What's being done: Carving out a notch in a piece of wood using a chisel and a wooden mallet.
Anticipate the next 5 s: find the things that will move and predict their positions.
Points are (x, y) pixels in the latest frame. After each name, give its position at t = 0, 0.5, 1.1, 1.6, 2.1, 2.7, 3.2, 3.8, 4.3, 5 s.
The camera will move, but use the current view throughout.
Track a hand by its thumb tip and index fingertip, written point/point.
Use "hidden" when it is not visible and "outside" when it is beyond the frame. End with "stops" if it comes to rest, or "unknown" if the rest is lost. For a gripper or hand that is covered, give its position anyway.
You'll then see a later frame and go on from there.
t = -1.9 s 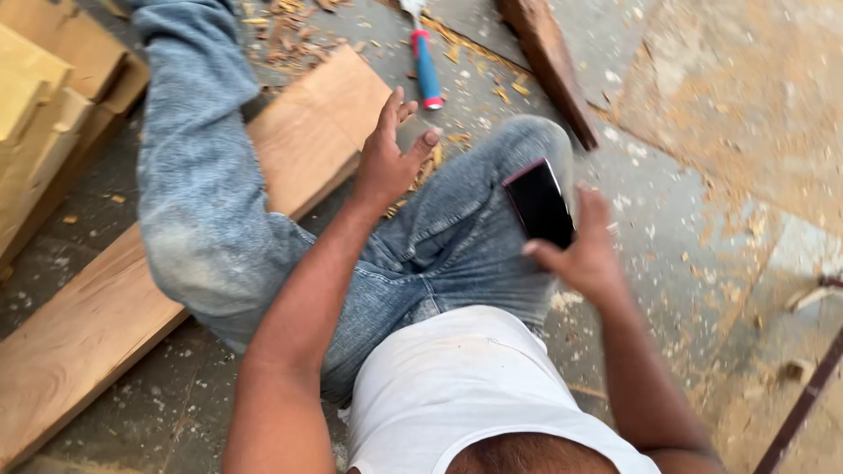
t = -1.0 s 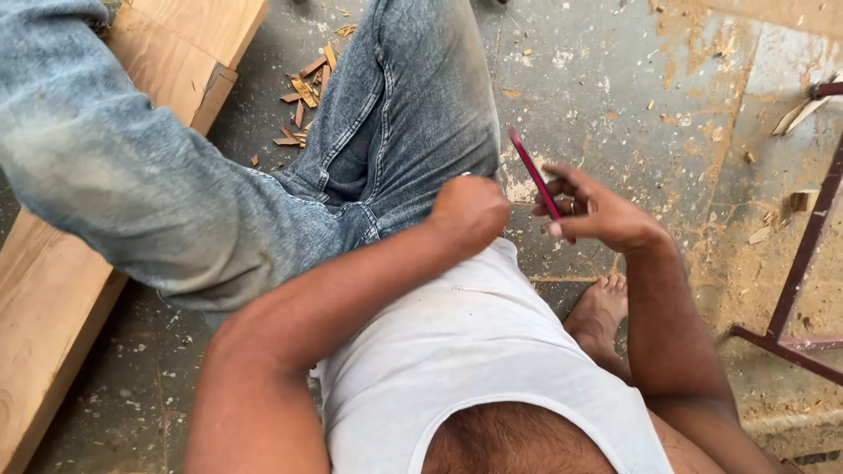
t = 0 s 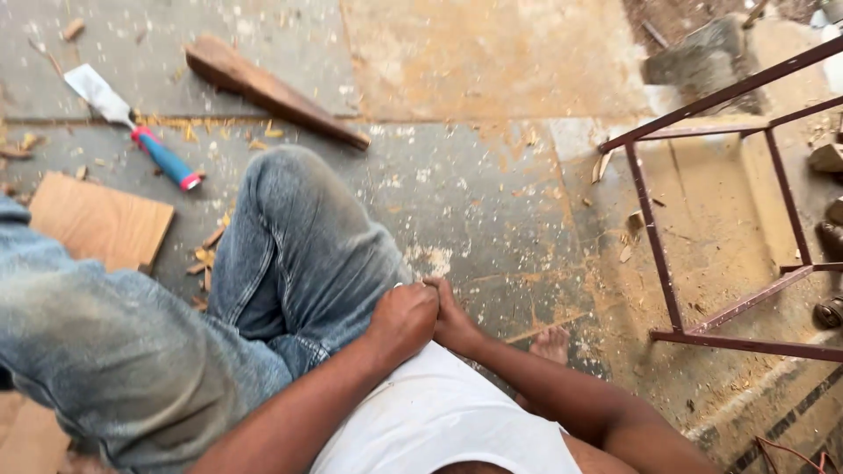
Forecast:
long reddish-brown plank: (92, 237) (92, 237) (92, 237) outside outside outside (86, 439) outside outside outside
left hand: (425, 308)/(423, 308) (448, 292)/(443, 293) outside outside outside outside (99, 461)/outside outside outside outside
right hand: (419, 318)/(428, 276) (444, 281)/(443, 257) (142, 266)/(128, 239) (135, 246)/(134, 224) (178, 193)/(180, 160) (193, 259)/(180, 244) (206, 221)/(201, 215) (195, 223)/(173, 226) (234, 228)/(166, 219) (175, 244)/(153, 237)

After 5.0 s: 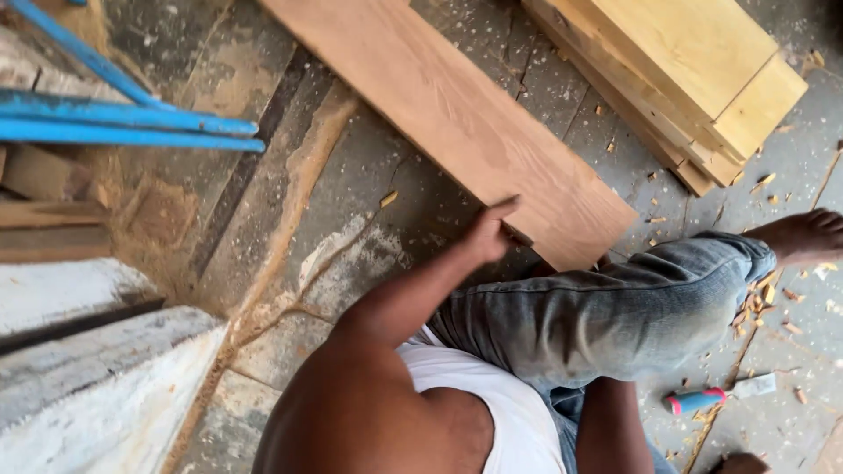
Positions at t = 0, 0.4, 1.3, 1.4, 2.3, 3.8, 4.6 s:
long reddish-brown plank: (441, 112) (418, 78) (446, 111) (432, 109) hidden hidden hidden
yellow plank with scored ends: (678, 46) (678, 46) (678, 46) (678, 46) (678, 46) (705, 24) (620, 33)
left hand: (510, 199)/(517, 195) (458, 133)/(465, 131) (524, 194)/(531, 190) (517, 195)/(525, 190) (479, 272)/(496, 242) (669, 103)/(719, 20) (587, 47)/(571, 75)
right hand: (642, 356)/(655, 347) (721, 359)/(724, 357) (642, 191)/(631, 202) (628, 197)/(618, 203) (824, 304)/(814, 301) (627, 404)/(628, 401) (615, 402)/(617, 399)

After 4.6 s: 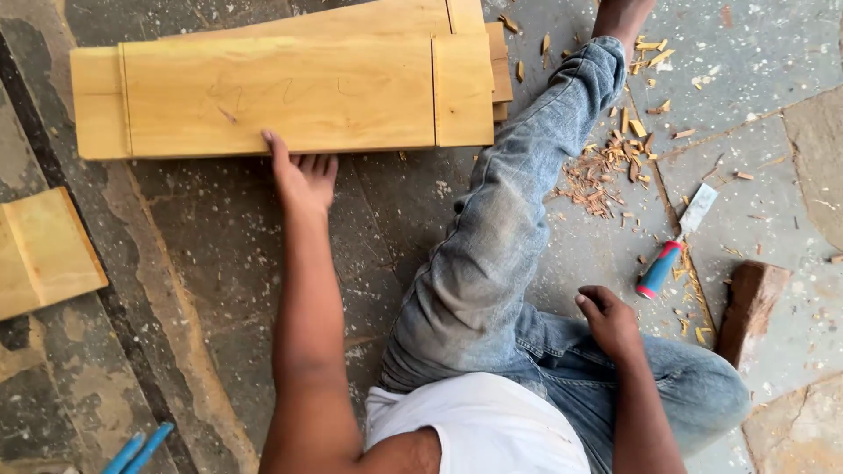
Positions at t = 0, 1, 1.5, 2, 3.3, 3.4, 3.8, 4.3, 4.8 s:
yellow plank with scored ends: (283, 96) (455, 225) (456, 215) (582, 251) stops
chisel with blue and red handle: (677, 242) (677, 242) (677, 242) (733, 284) (728, 342) (720, 342) (707, 345) (714, 332) (710, 326)
dark wooden mallet: (748, 313) (748, 313) (748, 313) (748, 313) outside (798, 469) (730, 410) outside (780, 405)
left hand: (268, 133)/(296, 145) (432, 237)/(432, 239) (404, 239)/(409, 248) (448, 204)/(442, 210) (718, 379)/(726, 360) (707, 382)/(717, 362) (698, 374)/(706, 367) (707, 364)/(713, 346) (693, 352)/(707, 346)
right hand: (583, 299)/(586, 291) (589, 275)/(578, 273) (605, 302)/(638, 292) (661, 305)/(688, 309) outside unknown

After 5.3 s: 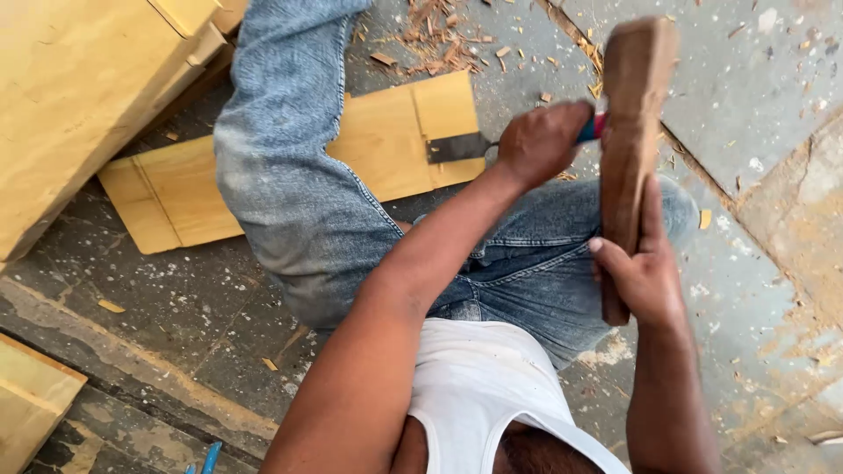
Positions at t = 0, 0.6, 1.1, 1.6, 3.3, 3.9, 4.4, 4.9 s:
yellow plank with scored ends: (342, 145) (342, 145) (342, 145) (342, 145) (342, 145) (231, 202) (366, 134) (366, 134)
chisel with blue and red handle: (516, 140) (510, 126) (501, 104) (493, 81) hidden (370, 52) (416, 78) (453, 52)
dark wooden mallet: (630, 158) (686, 146) (786, 230) (757, 130) (597, 137) (548, 192) stops
left hand: (577, 136)/(581, 119) (575, 111)/(576, 96) (567, 92)/(569, 68) (556, 74)/(559, 54) unknown
right hand: (627, 242)/(658, 201) (654, 227)/(667, 205) (777, 220)/(772, 211) (720, 221)/(782, 161) (599, 178)/(628, 121) (462, 153)/(482, 151) (456, 189)/(486, 178) (477, 172)/(503, 178)

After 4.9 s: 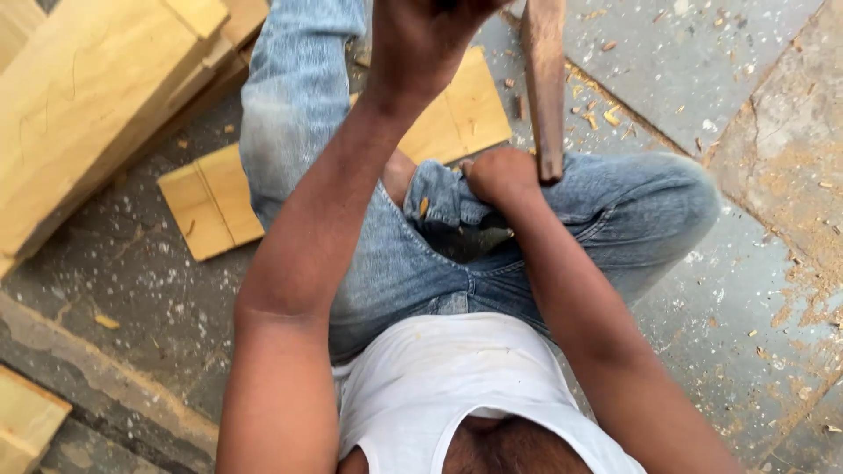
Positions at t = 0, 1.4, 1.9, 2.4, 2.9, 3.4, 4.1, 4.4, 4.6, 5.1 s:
chisel with blue and red handle: (441, 5) (476, 51) (479, 56) (475, 44) (476, 45) (477, 44) (479, 37) (492, 33) hidden hidden
dark wooden mallet: (547, 76) (548, 37) (543, 42) (540, 46) (546, 47) (550, 46) outside outside outside outside
left hand: outside/(475, 17) (526, 61)/(502, 40) (529, 64)/(504, 49) (525, 56)/(499, 44) (528, 52)/(503, 41) (528, 55)/(507, 42) (528, 42)/(508, 38) (535, 33)/(515, 34) (518, 46)/(515, 34) (507, 44)/(503, 25)
right hand: (463, 167)/(488, 173) (574, 142)/(578, 119) (572, 142)/(580, 118) (571, 144)/(578, 117) (569, 144)/(579, 115) (568, 144)/(576, 115) (587, 152)/(631, 79) (616, 137)/(716, 11) (542, 112)/(568, 25) (539, 115)/(565, 10)

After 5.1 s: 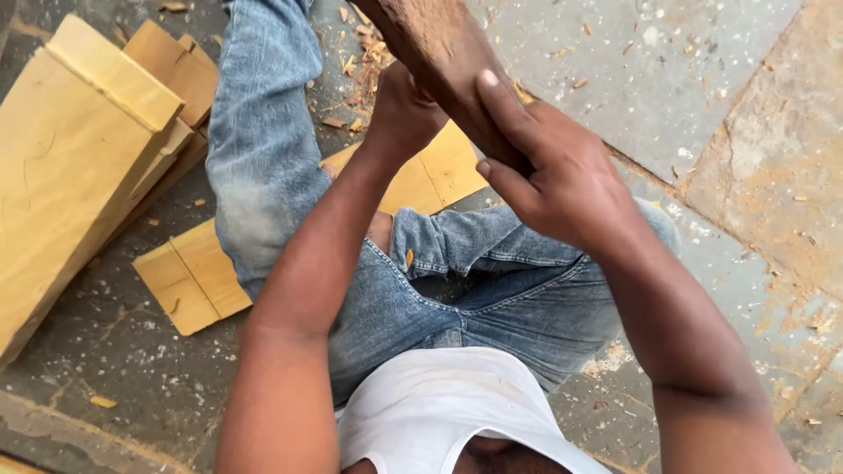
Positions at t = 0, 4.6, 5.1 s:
chisel with blue and red handle: hidden (360, 97) (259, 8)
dark wooden mallet: (441, 53) (506, 28) (512, 111)
left hand: (457, 88)/(450, 71) (307, 81)/(319, 78) outside
right hand: (488, 168)/(494, 71) (464, 199)/(502, 141) (472, 174)/(487, 139)

